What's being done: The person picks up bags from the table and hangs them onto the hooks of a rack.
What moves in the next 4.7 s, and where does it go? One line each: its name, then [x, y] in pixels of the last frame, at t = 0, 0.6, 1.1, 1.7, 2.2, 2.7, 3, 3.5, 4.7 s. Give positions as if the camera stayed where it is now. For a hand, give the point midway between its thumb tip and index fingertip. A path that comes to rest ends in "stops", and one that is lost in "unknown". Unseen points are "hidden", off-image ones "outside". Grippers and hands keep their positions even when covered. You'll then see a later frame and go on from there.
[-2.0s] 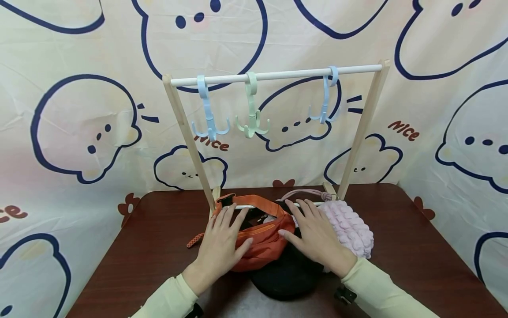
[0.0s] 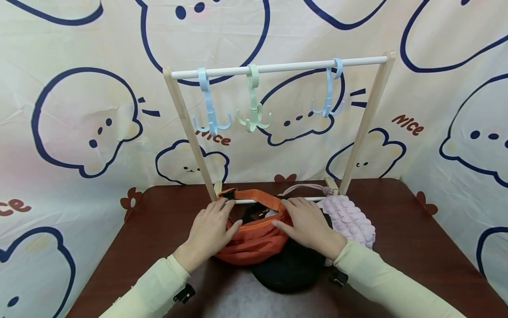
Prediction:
left hand: [233, 212] [229, 208] [227, 205] [226, 201] [225, 201] stops

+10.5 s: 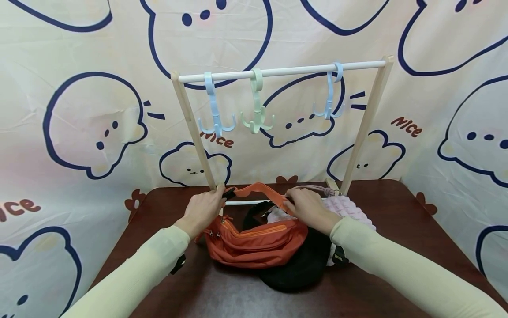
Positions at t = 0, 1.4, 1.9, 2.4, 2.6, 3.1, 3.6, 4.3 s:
orange waist bag: [256, 240] [254, 244] [254, 245] [253, 246] [253, 247] [252, 250] [251, 250] [249, 254]
left hand: [219, 196] [220, 202] [221, 204] [220, 207] [218, 208] [215, 209] stops
right hand: [278, 202] [278, 207] [280, 209] [282, 212] [282, 212] [281, 213] [279, 211] [277, 210]

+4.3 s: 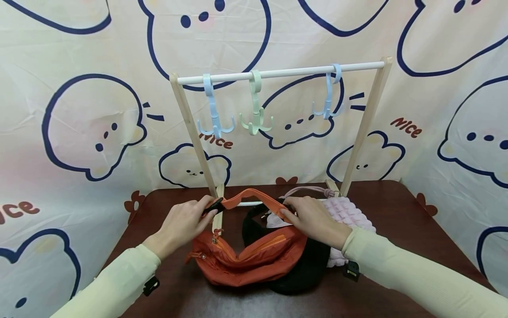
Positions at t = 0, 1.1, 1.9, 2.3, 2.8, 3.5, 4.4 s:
orange waist bag: [248, 255] [246, 254] [243, 249] [241, 246] [239, 245] [235, 241] [235, 236]
left hand: [210, 209] [207, 203] [205, 201] [205, 199] [202, 195] [196, 189] [194, 181]
right hand: [276, 211] [273, 208] [270, 204] [267, 202] [265, 199] [262, 193] [262, 186]

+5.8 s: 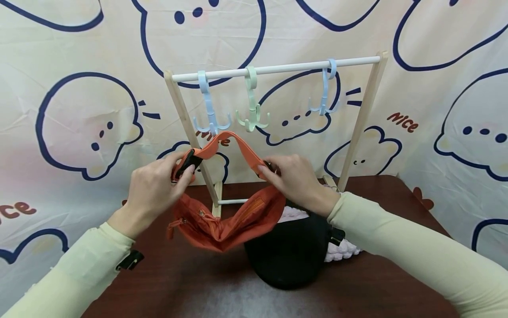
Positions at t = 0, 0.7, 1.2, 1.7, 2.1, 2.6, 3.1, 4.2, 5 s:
orange waist bag: [226, 224] [220, 217] [218, 212] [214, 209] [213, 209] [212, 209] [213, 210] [214, 212] [214, 215]
left hand: [184, 161] [176, 150] [173, 144] [171, 139] [169, 138] [169, 140] [170, 140] [172, 145] [176, 149]
right hand: [254, 168] [249, 161] [244, 155] [241, 151] [239, 152] [238, 153] [239, 156] [240, 159] [240, 164]

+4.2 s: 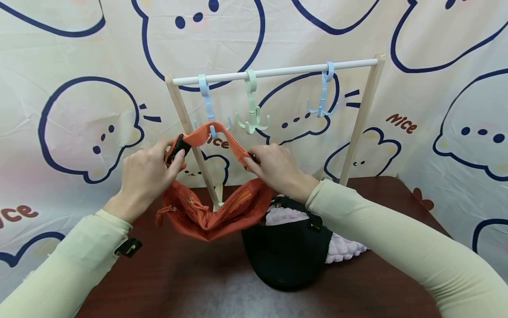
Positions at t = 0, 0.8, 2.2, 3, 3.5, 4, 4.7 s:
orange waist bag: [214, 214] [215, 216] [218, 217] [222, 215] [223, 214] stops
left hand: [173, 147] [177, 152] [190, 160] [195, 161] [197, 162] [199, 164] [201, 164]
right hand: [241, 161] [240, 166] [235, 169] [235, 170] [233, 167] stops

